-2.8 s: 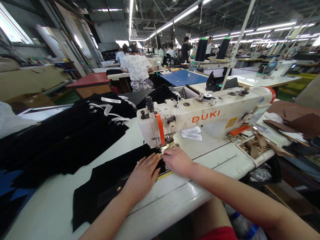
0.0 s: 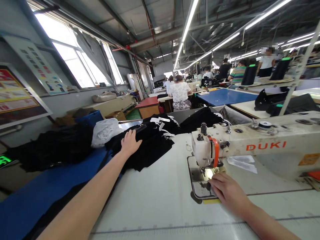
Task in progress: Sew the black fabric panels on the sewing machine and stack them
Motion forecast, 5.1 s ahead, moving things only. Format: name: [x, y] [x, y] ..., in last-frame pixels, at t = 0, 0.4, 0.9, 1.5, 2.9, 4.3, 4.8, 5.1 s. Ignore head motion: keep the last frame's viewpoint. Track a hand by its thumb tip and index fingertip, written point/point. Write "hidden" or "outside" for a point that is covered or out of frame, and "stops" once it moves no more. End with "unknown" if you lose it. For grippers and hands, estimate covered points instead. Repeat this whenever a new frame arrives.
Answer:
black fabric panel: [58, 208] [81, 205] [61, 212] [148, 200] [176, 184] [173, 192] stops
white label strip: hidden hidden hidden hidden [248, 156] [201, 180] [199, 180] [204, 181]
left hand: [144, 141]/[143, 134] [88, 216]/[93, 197] [53, 203]/[59, 203] [178, 196]/[179, 199] [201, 195]/[202, 182] [196, 182]/[200, 182] [194, 183]/[202, 186] [199, 183]/[204, 184]
right hand: [214, 183]/[209, 186] [213, 186]/[208, 186] [213, 187]/[209, 186] [222, 182]/[217, 182] [251, 162]/[246, 163] [206, 206]/[200, 193] [209, 207]/[202, 197] [210, 208]/[203, 198]

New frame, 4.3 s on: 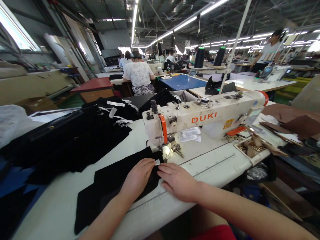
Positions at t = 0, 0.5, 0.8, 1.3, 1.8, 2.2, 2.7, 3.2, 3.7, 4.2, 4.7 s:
black fabric panel: [116, 187] [115, 187] [115, 186] [115, 183] [114, 184] [115, 184] [117, 182] [121, 177] [122, 175] [122, 174] [121, 172]
white label strip: [157, 162] [156, 163] [160, 162] [159, 161] [160, 161] [160, 161] [151, 162] [152, 158] [152, 156] [152, 156] [151, 152]
left hand: [151, 166]/[156, 165] [150, 168]/[158, 167] [155, 165]/[160, 165] [155, 166]/[161, 166] [156, 166]/[162, 165] [156, 166]/[162, 164] [158, 168]/[162, 160] [161, 164]/[164, 157] [161, 162]/[164, 155] [161, 161]/[164, 155] [158, 159]/[161, 153]
right hand: [161, 184]/[156, 174] [163, 183]/[158, 178] [165, 183]/[159, 177] [164, 184]/[159, 178] [165, 183]/[160, 178] [165, 176]/[161, 173] [164, 162]/[165, 163] [166, 158]/[166, 160] stops

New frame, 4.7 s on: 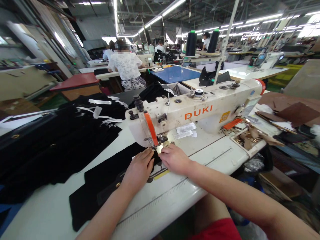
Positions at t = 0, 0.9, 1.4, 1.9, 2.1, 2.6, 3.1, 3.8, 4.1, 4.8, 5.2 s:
black fabric panel: [111, 180] [48, 159] [5, 146] [15, 138] stops
black fabric panel: hidden hidden hidden outside outside outside outside [97, 207] [106, 196] [107, 193] [104, 196]
white label strip: hidden hidden hidden hidden hidden hidden hidden hidden hidden [190, 132] [173, 145]
right hand: [161, 159]/[163, 161] [162, 167]/[159, 170] [163, 167]/[160, 170] [163, 170]/[160, 172] [163, 170]/[161, 171] [164, 169]/[160, 171] [164, 169]/[160, 171] [162, 164]/[162, 168] [183, 141]/[179, 142] [191, 134]/[189, 136] [163, 176]/[160, 179]

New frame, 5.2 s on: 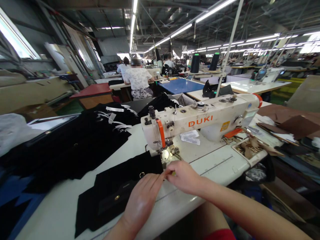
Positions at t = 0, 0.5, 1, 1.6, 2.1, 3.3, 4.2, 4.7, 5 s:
black fabric panel: [118, 189] [118, 189] [118, 189] [117, 189] [119, 188] [118, 188] [121, 185] [122, 182] [122, 181]
white label strip: [177, 149] [151, 167] [157, 169] [157, 165] [158, 164] [150, 166] [151, 163] [151, 160] [151, 160]
left hand: [159, 187]/[167, 177] [147, 167]/[147, 170] [154, 171]/[152, 175] [152, 168]/[157, 168] [151, 169]/[160, 168] [157, 172]/[160, 167] [160, 170]/[162, 161] [160, 167]/[161, 159] [160, 167]/[162, 159]
right hand: [167, 177]/[165, 179] [169, 169]/[164, 170] [162, 167]/[161, 169] [202, 141]/[197, 141] [173, 176]/[163, 175] [164, 169]/[163, 168] [165, 163]/[165, 164] stops

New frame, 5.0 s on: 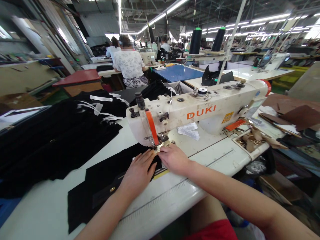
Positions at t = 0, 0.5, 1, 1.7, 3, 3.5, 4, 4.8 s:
black fabric panel: [110, 181] [110, 180] [99, 195] hidden [14, 132] stops
black fabric panel: hidden hidden outside hidden outside [91, 202] [107, 194] [101, 197]
left hand: [154, 163]/[157, 154] [154, 161]/[155, 152] [148, 172]/[150, 159] unknown
right hand: [160, 157]/[160, 159] [160, 157]/[161, 159] [161, 159]/[161, 161] [161, 163]/[157, 166] [162, 165]/[159, 167] [166, 162]/[162, 164] [195, 138]/[195, 142] [152, 184]/[154, 184]

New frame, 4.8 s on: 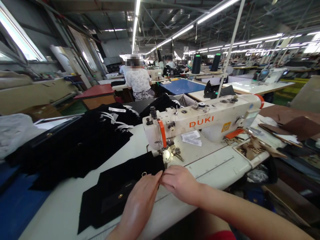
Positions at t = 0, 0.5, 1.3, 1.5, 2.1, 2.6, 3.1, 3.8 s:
black fabric panel: [120, 189] [120, 189] [120, 187] [119, 187] [119, 188] [123, 183] [124, 180] [125, 179]
white label strip: hidden [151, 167] [152, 166] [152, 166] [150, 167] [152, 163] [153, 160] [153, 159]
left hand: [157, 186]/[162, 174] [154, 169]/[161, 168] [155, 170]/[161, 168] [155, 170]/[161, 168] [159, 177]/[161, 166] [161, 171]/[162, 161] [161, 168]/[162, 159] [161, 168]/[162, 158]
right hand: [160, 183]/[161, 184] [165, 187]/[161, 184] [165, 187]/[161, 182] [166, 182]/[162, 179] [165, 170]/[164, 169] [165, 163]/[165, 164] stops

